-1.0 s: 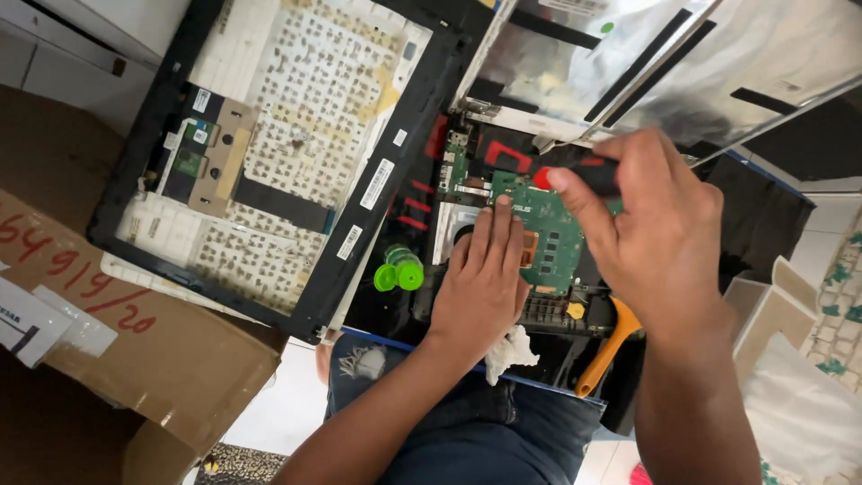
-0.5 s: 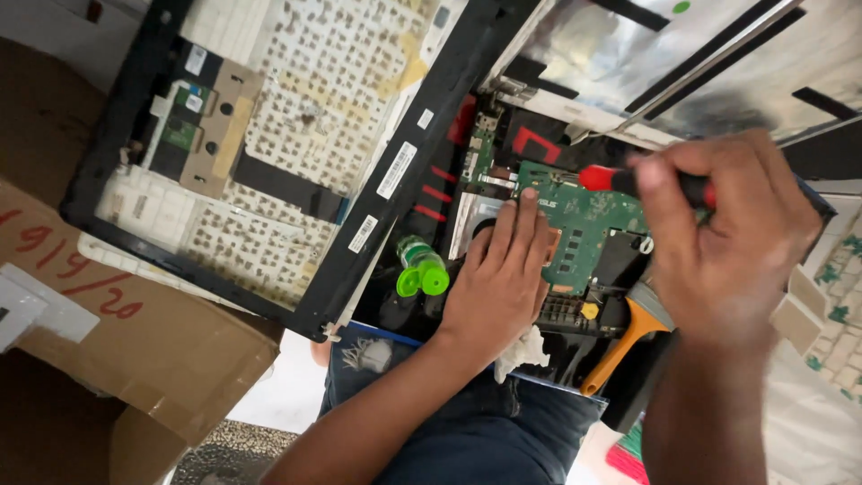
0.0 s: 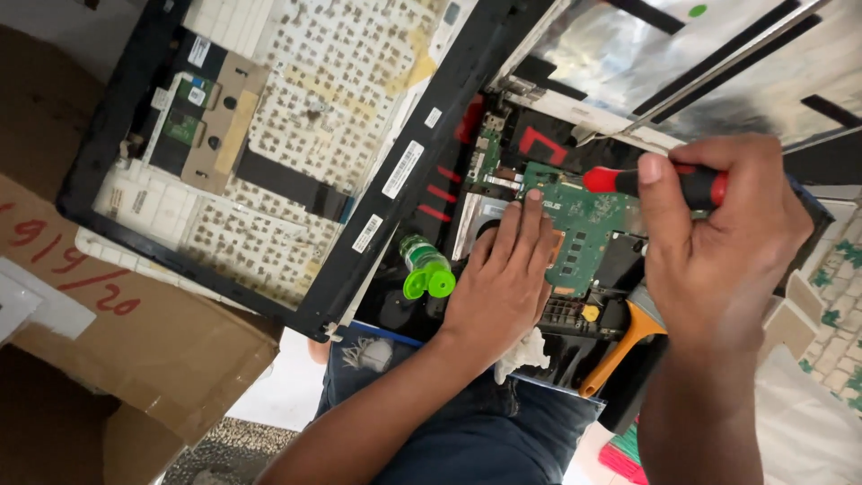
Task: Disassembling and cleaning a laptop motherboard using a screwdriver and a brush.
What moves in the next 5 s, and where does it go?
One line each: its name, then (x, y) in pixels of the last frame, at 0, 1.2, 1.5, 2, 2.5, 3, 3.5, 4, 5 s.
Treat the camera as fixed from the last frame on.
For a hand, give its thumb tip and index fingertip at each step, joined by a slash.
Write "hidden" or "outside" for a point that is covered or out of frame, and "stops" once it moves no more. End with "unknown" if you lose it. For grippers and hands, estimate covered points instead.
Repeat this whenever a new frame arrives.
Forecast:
red and black screwdriver: (610, 181) (614, 186) (612, 187) (608, 183) (641, 191) (808, 417) outside outside outside
left hand: (542, 275)/(542, 213) (540, 278)/(544, 214) (541, 276)/(544, 214) (539, 274)/(541, 214) (542, 269)/(550, 209) (532, 267)/(551, 212) (563, 277)/(594, 239) stops
right hand: (652, 152)/(689, 159) (650, 188)/(644, 161) (633, 172)/(666, 173) (623, 180)/(635, 169) (647, 189)/(698, 164) outside outside outside outside

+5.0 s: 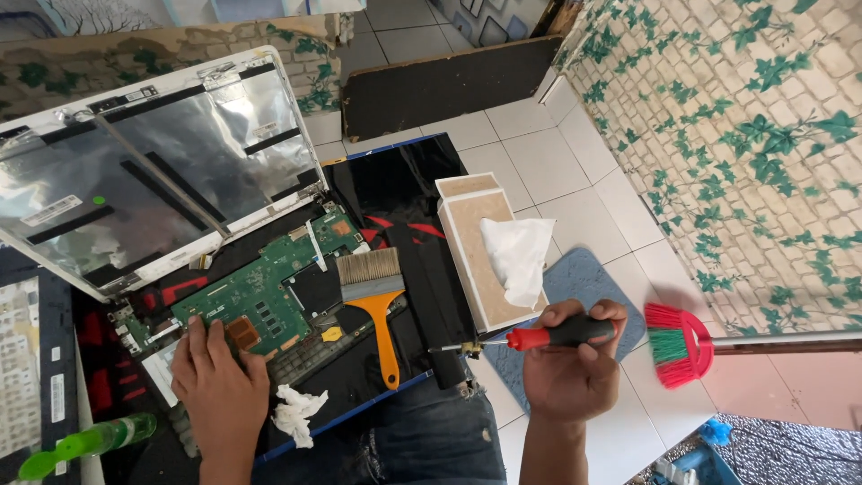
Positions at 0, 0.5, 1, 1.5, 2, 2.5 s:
red and black screwdriver: (531, 338) (533, 338) (538, 343) (538, 341) (547, 336) (535, 310)
left hand: (249, 358)/(217, 326) (246, 358)/(211, 326) (239, 354)/(207, 323) (322, 351)/(314, 324) (384, 331)/(362, 323) (291, 295)/(290, 256)
right hand: (585, 348)/(598, 313) (587, 352)/(598, 310) (594, 362)/(604, 313) (592, 356)/(599, 309) (600, 348)/(608, 308) (572, 304)/(583, 282)

